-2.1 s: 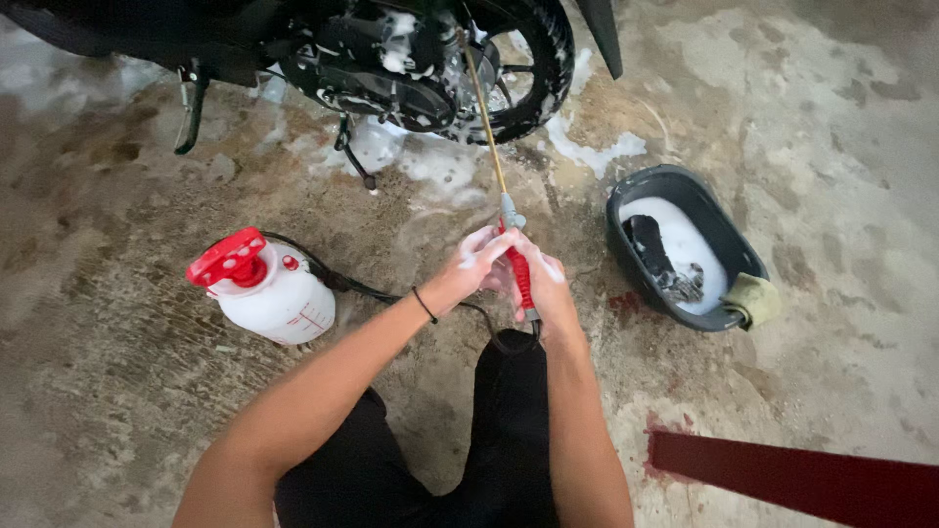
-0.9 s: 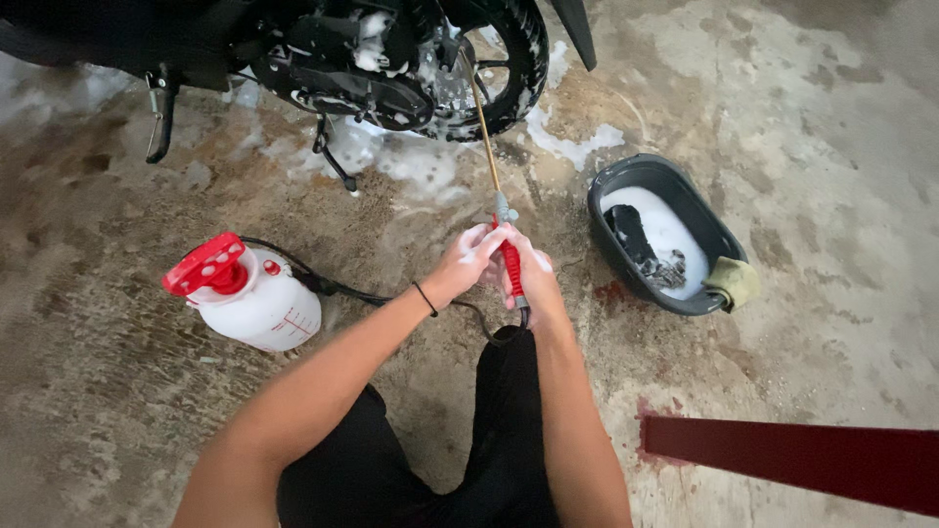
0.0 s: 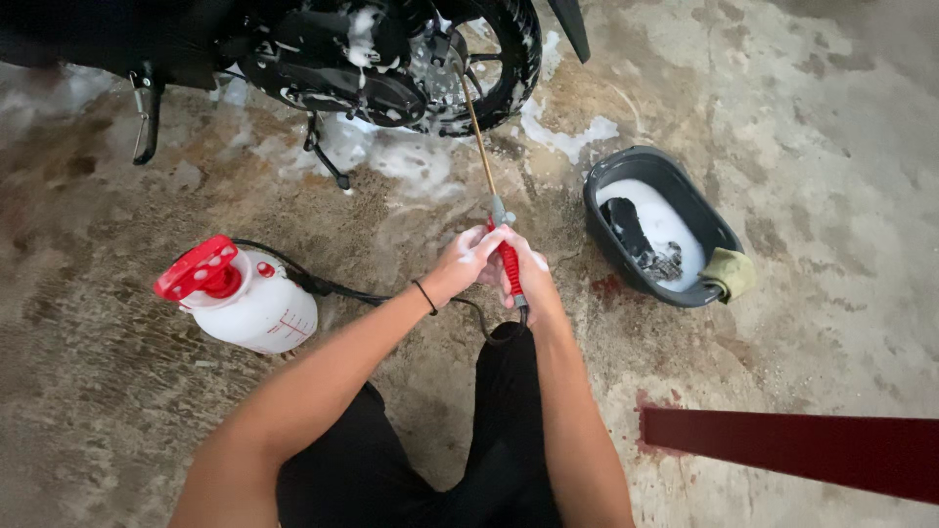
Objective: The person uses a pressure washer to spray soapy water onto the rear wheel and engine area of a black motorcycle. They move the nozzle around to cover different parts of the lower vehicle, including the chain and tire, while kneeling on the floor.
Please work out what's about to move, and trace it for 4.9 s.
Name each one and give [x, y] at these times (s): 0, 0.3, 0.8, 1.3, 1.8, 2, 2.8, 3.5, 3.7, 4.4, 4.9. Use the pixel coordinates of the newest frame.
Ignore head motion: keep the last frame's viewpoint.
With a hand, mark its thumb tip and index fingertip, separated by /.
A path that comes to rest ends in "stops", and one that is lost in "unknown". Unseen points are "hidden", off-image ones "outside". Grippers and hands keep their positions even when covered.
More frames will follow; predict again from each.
brass spray wand with red handle: [497, 210] [501, 215] [504, 220] [505, 210] [497, 195] [494, 191] [502, 206] [509, 215] [513, 214] [518, 201] [512, 194]
left hand: [501, 230]/[507, 242] [503, 235]/[506, 250] [508, 238]/[508, 255] [503, 232]/[504, 244] [493, 219]/[497, 221] [494, 216]/[492, 228] [501, 225]/[499, 238] [510, 232]/[503, 248] [511, 234]/[501, 253] [513, 226]/[513, 236] [506, 220]/[504, 234]
right hand: [512, 230]/[501, 266] [516, 235]/[503, 270] [517, 239]/[505, 271] [514, 231]/[499, 261] [505, 216]/[491, 250] [505, 214]/[488, 246] [510, 227]/[493, 252] [517, 237]/[501, 260] [520, 236]/[502, 261] [528, 226]/[506, 258] [521, 221]/[498, 252]

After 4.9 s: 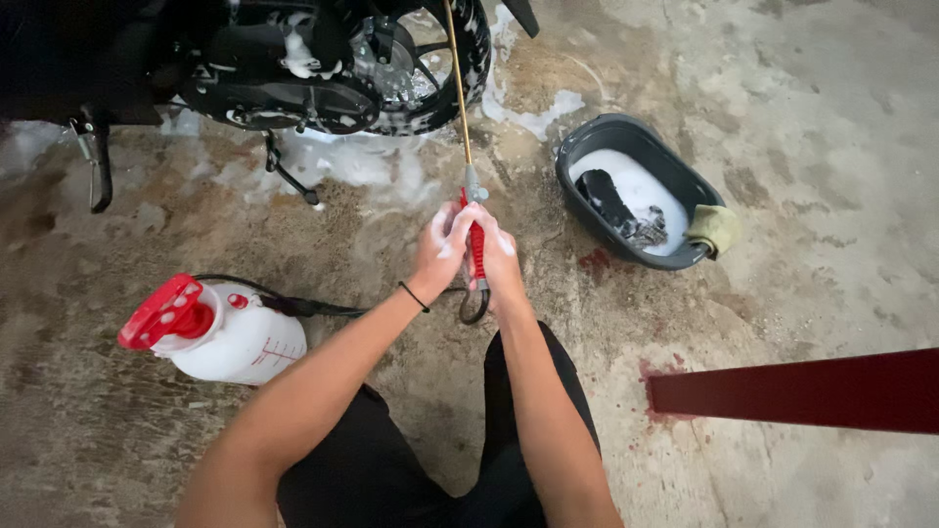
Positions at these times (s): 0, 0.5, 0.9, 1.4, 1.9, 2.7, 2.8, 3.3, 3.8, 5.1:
brass spray wand with red handle: [471, 180] [481, 185] [496, 193] [501, 204] [509, 201] [514, 215] [513, 218] [506, 212] [507, 222] [495, 231]
left hand: [469, 209]/[471, 223] [481, 211]/[481, 223] [495, 217]/[494, 229] [497, 230]/[497, 237] [505, 228]/[504, 235] [512, 241]/[504, 245] [513, 242]/[504, 250] [503, 242]/[499, 244] [507, 247]/[499, 254] [491, 261]/[490, 268]
right hand: [484, 207]/[466, 242] [493, 209]/[476, 243] [505, 220]/[488, 254] [510, 228]/[491, 263] [518, 225]/[499, 259] [522, 241]/[504, 264] [522, 242]/[503, 262] [517, 237]/[497, 261] [517, 243]/[499, 269] [503, 249]/[492, 279]

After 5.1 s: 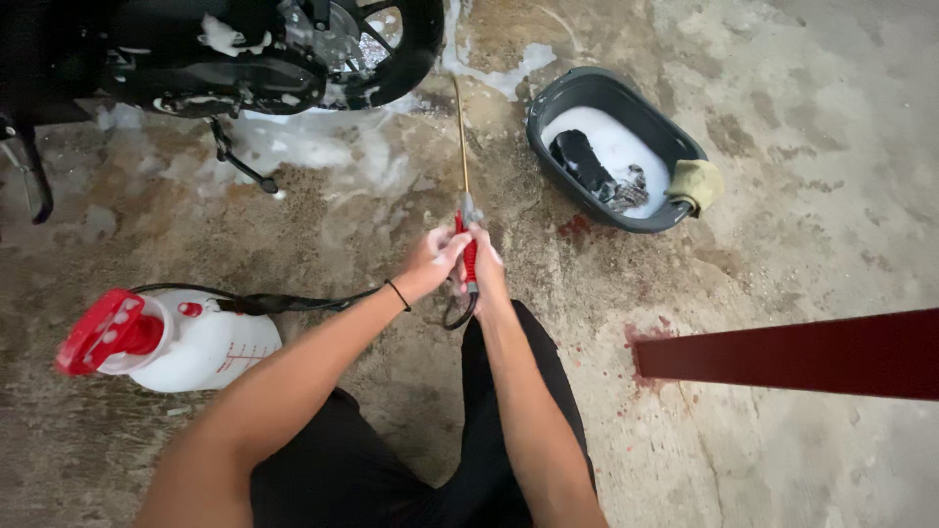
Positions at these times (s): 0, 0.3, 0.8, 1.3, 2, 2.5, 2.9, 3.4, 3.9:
brass spray wand with red handle: [467, 207] [444, 174] [422, 172] [375, 130] [305, 108] [256, 108] [240, 111] [260, 131] [264, 146]
left hand: [465, 238]/[465, 245] [438, 210]/[452, 212] [446, 218]/[451, 198] [408, 177]/[416, 152] [348, 156]/[360, 124] [303, 152]/[318, 119] [285, 152]/[296, 116] [298, 169]/[307, 140] [282, 160]/[299, 170]
right hand: [476, 225]/[467, 258] [449, 197]/[441, 227] [445, 191]/[454, 228] [400, 145]/[426, 194] [329, 125]/[379, 170] [274, 126]/[325, 159] [256, 126]/[322, 157] [272, 152]/[328, 154] [298, 170]/[334, 157]

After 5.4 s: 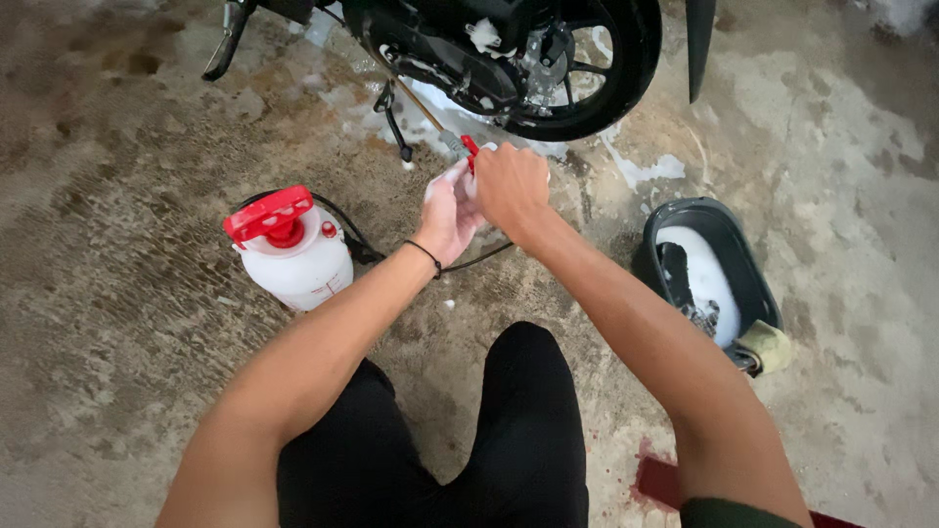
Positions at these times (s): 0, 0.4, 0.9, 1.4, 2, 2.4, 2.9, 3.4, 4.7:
brass spray wand with red handle: [452, 141] [444, 146] [443, 140] [481, 157] [487, 162] [496, 169] [496, 168] [487, 162] [499, 172]
left hand: [461, 162]/[486, 157] [454, 165]/[473, 168] [450, 161]/[473, 159] [489, 182]/[504, 186] [496, 187]/[513, 192] [507, 193]/[521, 200] [504, 192]/[518, 198] [496, 185]/[509, 191] [507, 194]/[517, 204]
right hand: [477, 172]/[493, 171] [468, 172]/[487, 172] [466, 168]/[485, 167] [495, 193]/[523, 195] [506, 200]/[530, 200] [513, 207]/[539, 207] [510, 206]/[537, 206] [503, 199]/[530, 200] [512, 207]/[540, 208]

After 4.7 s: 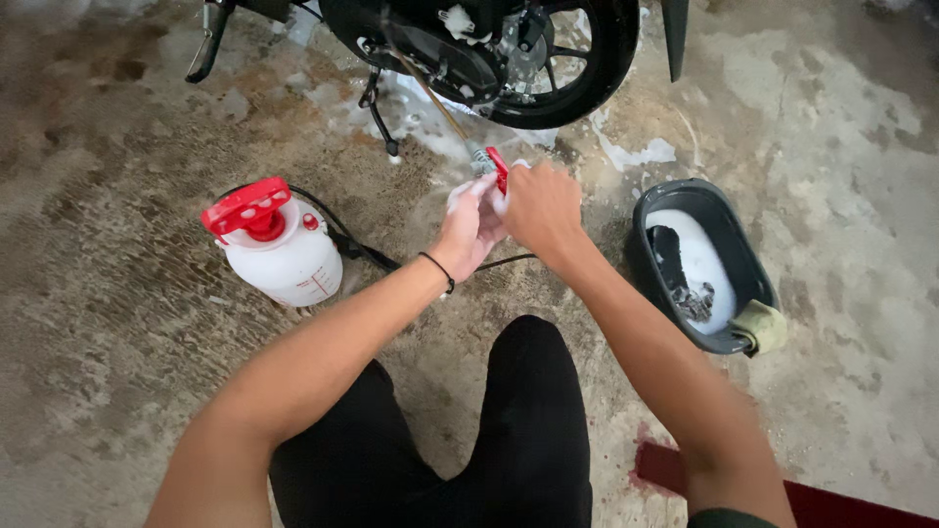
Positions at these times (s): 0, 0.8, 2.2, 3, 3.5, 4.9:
brass spray wand with red handle: [478, 155] [464, 146] [529, 199] [548, 219] [565, 227] [561, 233]
left hand: [487, 177]/[498, 186] [478, 169]/[486, 181] [541, 225]/[548, 232] [562, 246]/[572, 252] [578, 257]/[586, 264] [576, 260]/[587, 268]
right hand: [494, 190]/[522, 190] [481, 184]/[510, 183] [538, 238]/[570, 245] [558, 256]/[588, 267] [577, 266]/[601, 274] [575, 272]/[604, 282]

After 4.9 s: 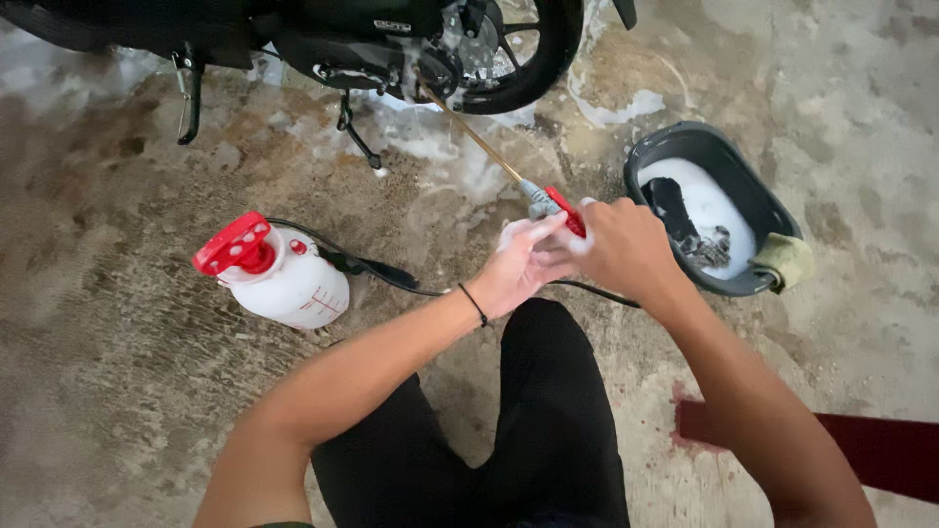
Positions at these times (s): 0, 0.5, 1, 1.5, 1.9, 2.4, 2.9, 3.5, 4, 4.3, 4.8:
brass spray wand with red handle: [534, 194] [501, 183] [483, 176] [499, 177] [506, 178] [512, 183] [523, 187] [532, 192] [533, 185] [528, 187] [496, 176]
left hand: [554, 217]/[569, 223] [523, 202]/[534, 210] [501, 190]/[510, 197] [517, 194]/[529, 204] [523, 195]/[535, 204] [527, 200]/[540, 209] [537, 207]/[547, 222] [545, 211]/[558, 222] [544, 206]/[556, 220] [541, 207]/[553, 219] [516, 191]/[533, 205]
right hand: [556, 230]/[592, 233] [527, 212]/[557, 213] [504, 200]/[534, 205] [520, 204]/[555, 207] [525, 206]/[558, 210] [527, 213]/[561, 214] [538, 218]/[568, 225] [544, 223]/[576, 230] [544, 215]/[566, 226] [541, 216]/[560, 225] [518, 201]/[532, 209]

